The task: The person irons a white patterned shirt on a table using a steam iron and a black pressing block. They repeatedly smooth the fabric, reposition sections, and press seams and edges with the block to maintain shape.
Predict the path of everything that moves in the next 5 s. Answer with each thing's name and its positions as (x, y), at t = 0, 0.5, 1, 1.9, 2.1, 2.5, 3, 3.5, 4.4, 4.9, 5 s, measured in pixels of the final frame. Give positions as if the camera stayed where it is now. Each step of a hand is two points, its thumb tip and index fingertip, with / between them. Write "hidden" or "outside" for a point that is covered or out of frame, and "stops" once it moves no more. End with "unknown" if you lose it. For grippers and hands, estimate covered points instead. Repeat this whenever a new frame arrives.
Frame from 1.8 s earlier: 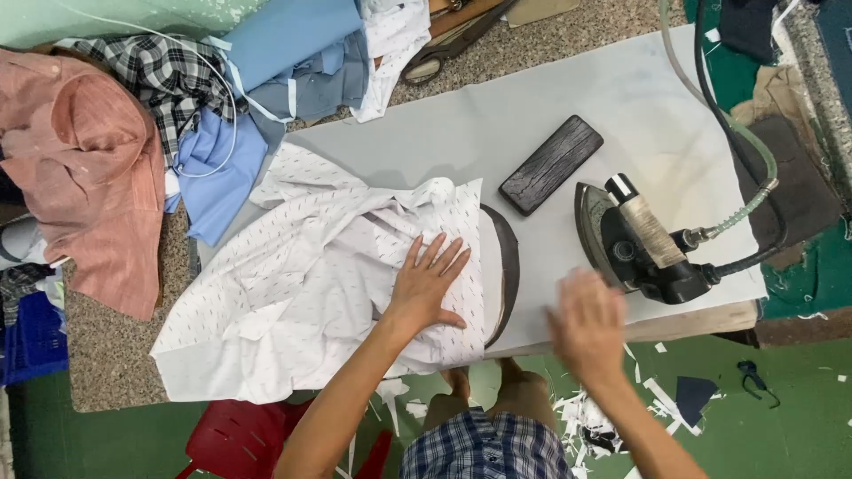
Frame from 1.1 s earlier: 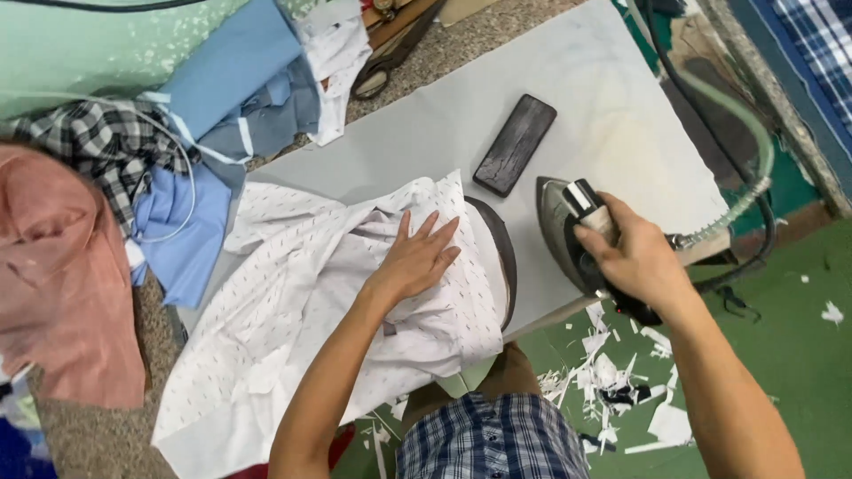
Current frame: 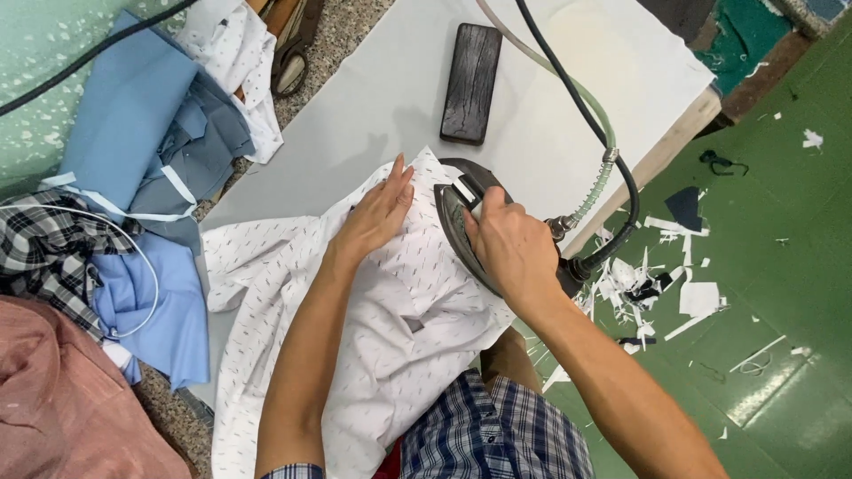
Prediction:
white patterned shirt: (362, 326) (362, 326) (362, 326) (362, 326) (362, 326) (362, 326) (362, 326) (362, 326) (343, 326) stops
steam iron: (495, 233) (502, 264) (474, 217) (506, 262) (511, 275) (507, 270) (506, 267) (494, 235) (583, 294) (580, 87) (561, 75)
black pressing block: (470, 84) (470, 84) (470, 84) (470, 84) (470, 84) (470, 84) (470, 84) (470, 84) (470, 84) (467, 75) (438, 83)
left hand: (412, 185)/(402, 158) (393, 162)/(397, 151) (380, 162)/(381, 146) (418, 180)/(390, 157) (414, 179)/(390, 156) (406, 176)/(387, 159) (409, 178)/(389, 155) (416, 175)/(391, 156) (439, 160)/(403, 135) (493, 69)/(455, 46) (463, 74)/(414, 49)
right hand: (464, 215)/(495, 219) (473, 243)/(510, 240) (445, 189)/(479, 189) (475, 246)/(509, 243) (480, 265)/(518, 263) (476, 255)/(513, 253) (494, 258)/(520, 251) (485, 228)/(500, 220) (572, 299)/(589, 277) (560, 80)/(581, 49) (573, 93)/(572, 38)

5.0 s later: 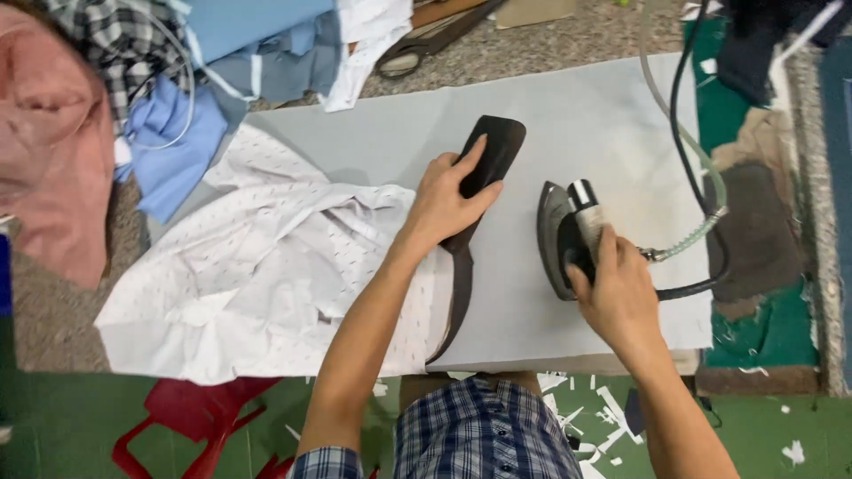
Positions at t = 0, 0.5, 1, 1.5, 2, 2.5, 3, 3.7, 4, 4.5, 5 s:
white patterned shirt: (273, 273) (273, 273) (273, 273) (273, 273) (273, 273) (274, 285) (273, 298) (259, 302) (255, 305) (263, 309) (259, 288)
steam iron: (580, 246) (584, 249) (578, 261) (578, 260) (577, 268) (577, 268) (577, 268) (577, 268) (574, 261) (523, 323) (414, 316)
black pressing block: (479, 176) (421, 327) (433, 233) (517, 171) stops
left hand: (496, 188)/(481, 139) (441, 332)/(420, 304) (454, 235)/(433, 206) (498, 162)/(489, 130) (405, 375)/(405, 309) (382, 300)/(387, 258) (389, 364)/(402, 313) (406, 341)/(415, 277) (420, 330)/(425, 282) (356, 237)/(361, 209) (372, 197)/(371, 194)
right hand: (570, 269)/(607, 229) (569, 225)/(601, 194) (560, 248)/(593, 226) (564, 245)/(595, 226) (486, 326)/(495, 314) (410, 376)/(425, 365) (395, 421)/(398, 425) (468, 321)/(487, 301) (590, 311)/(605, 284) (504, 305)/(549, 287) (393, 290)/(424, 308)

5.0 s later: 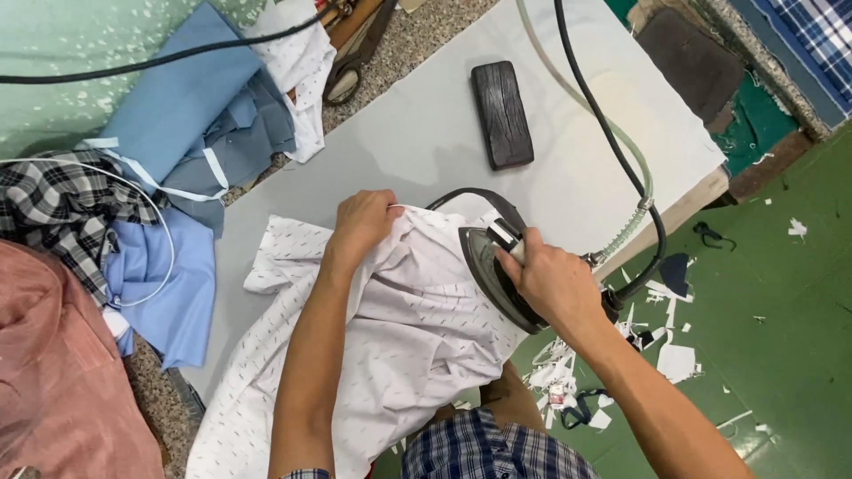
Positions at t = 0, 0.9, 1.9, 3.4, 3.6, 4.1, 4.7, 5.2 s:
steam iron: (519, 273) (510, 240) (522, 272) (539, 221) (556, 210) (610, 188) (734, 129) (639, 60)
black pressing block: (502, 114) (502, 114) (502, 114) (374, 248) (451, 307) (503, 283) (572, 67) (555, 27)
left hand: (399, 208)/(393, 209) (443, 252)/(434, 228) (456, 173)/(448, 141) (372, 261)/(387, 214) (469, 305)/(427, 283) (538, 281)/(505, 264) (607, 71)/(591, 34) (522, 249)/(477, 234)
right hand: (497, 255)/(528, 256) (478, 211)/(509, 211) (494, 242)/(521, 249) (500, 219)/(524, 211) (513, 220)/(530, 208) (550, 201)/(559, 185) (680, 136)/(679, 121) (619, 104)/(620, 55)

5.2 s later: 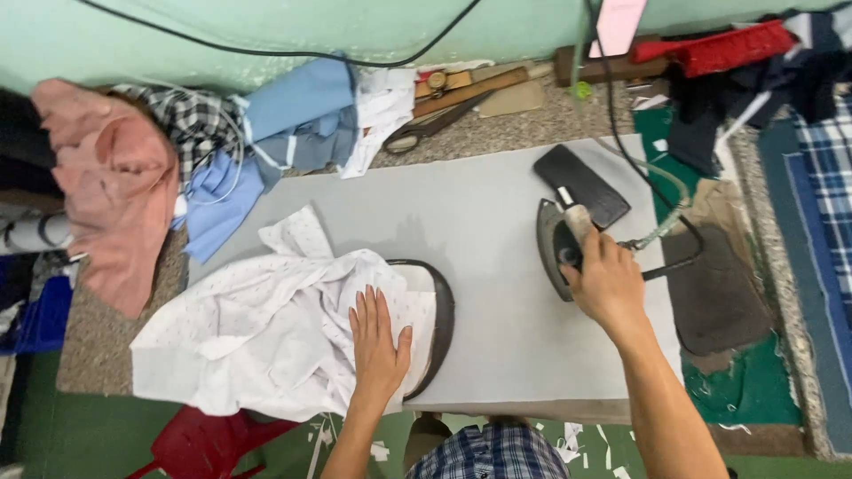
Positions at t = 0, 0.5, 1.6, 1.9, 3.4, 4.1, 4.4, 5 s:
white patterned shirt: (286, 326) (286, 326) (278, 331) (232, 356) outside outside outside (283, 459)
steam iron: (575, 246) (572, 271) (558, 320) stops
round white and black pressing pad: (423, 319) (423, 319) (423, 319) (423, 319) (387, 316) (194, 320) stops
left hand: (408, 326)/(381, 292) (447, 340)/(420, 300) (370, 403)/(359, 387) (331, 408)/(313, 384) outside outside outside outside/(228, 450)
right hand: (568, 272)/(593, 235) (585, 300)/(590, 266) (386, 288)/(402, 289) (285, 346)/(303, 336) (363, 286)/(394, 279) outside/(215, 465) outside (278, 477)/(268, 453)

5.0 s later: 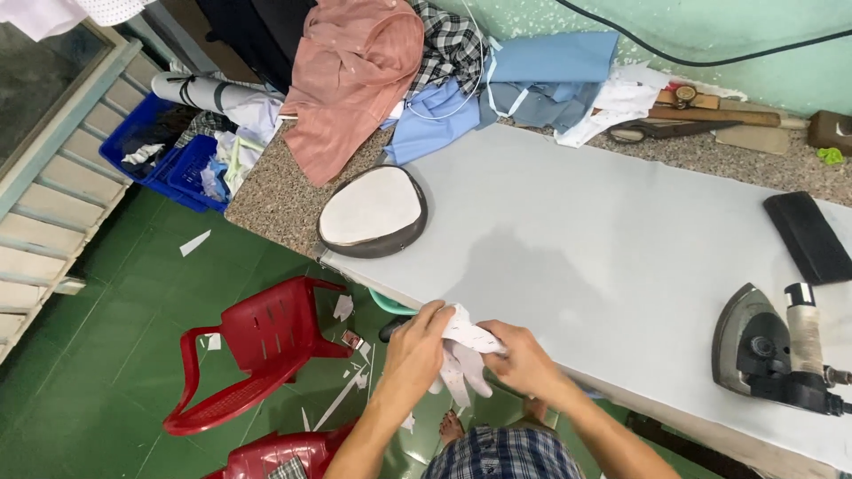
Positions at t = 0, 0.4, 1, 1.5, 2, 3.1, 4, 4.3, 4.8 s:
white patterned shirt: (463, 349) (502, 380) (481, 354) (382, 330) (324, 203) (514, 217) (507, 230) (506, 229) (495, 232)
left hand: (436, 336)/(453, 310) (475, 372)/(487, 364) (428, 306)/(436, 298) (316, 366)/(322, 322) (386, 140)/(328, 117) (568, 269)/(573, 267) (620, 307)/(632, 268) stops
right hand: (478, 356)/(471, 333) (488, 355)/(498, 361) (503, 336)/(486, 306) (439, 336)/(421, 318) (448, 261)/(451, 240) (636, 314)/(643, 309) (591, 342)/(598, 330) (589, 339)/(599, 333) (651, 294)/(654, 285)

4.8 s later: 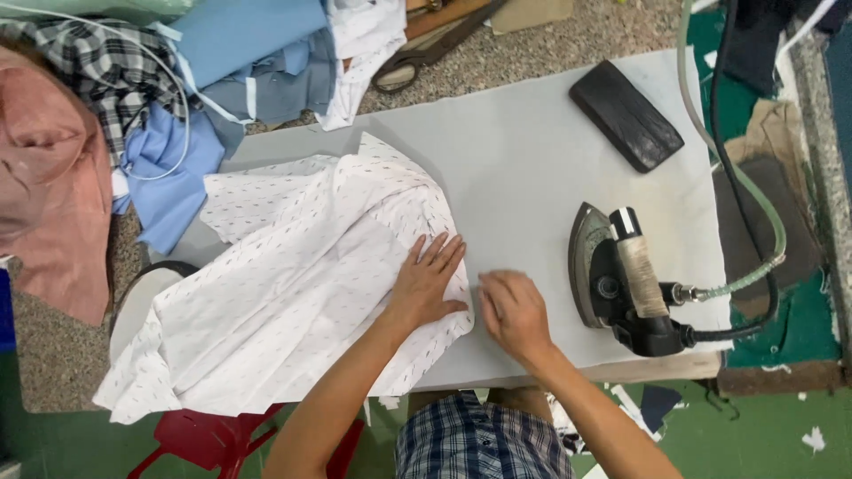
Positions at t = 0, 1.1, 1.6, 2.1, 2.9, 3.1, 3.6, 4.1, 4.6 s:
white patterned shirt: (306, 286) (322, 281) (320, 275) (321, 275) (328, 263) stops
steam iron: (623, 282) (623, 282) (623, 282) (623, 282) (623, 282) (619, 273) (515, 343) (492, 308) (499, 301)
left hand: (470, 308)/(464, 247) (467, 312)/(465, 238) (316, 313)/(309, 311) (398, 269)/(409, 251) (460, 301)/(459, 252) (458, 300)/(458, 250) (458, 303)/(455, 252) (454, 259)/(457, 226) (583, 159)/(603, 120)
right hand: (482, 291)/(480, 280) (465, 330)/(464, 305) (454, 332)/(464, 302) (455, 329)/(464, 299) (604, 329)/(655, 303) (636, 310)/(652, 285) (499, 337)/(522, 306) (469, 292)/(498, 295) (466, 281)/(491, 285)

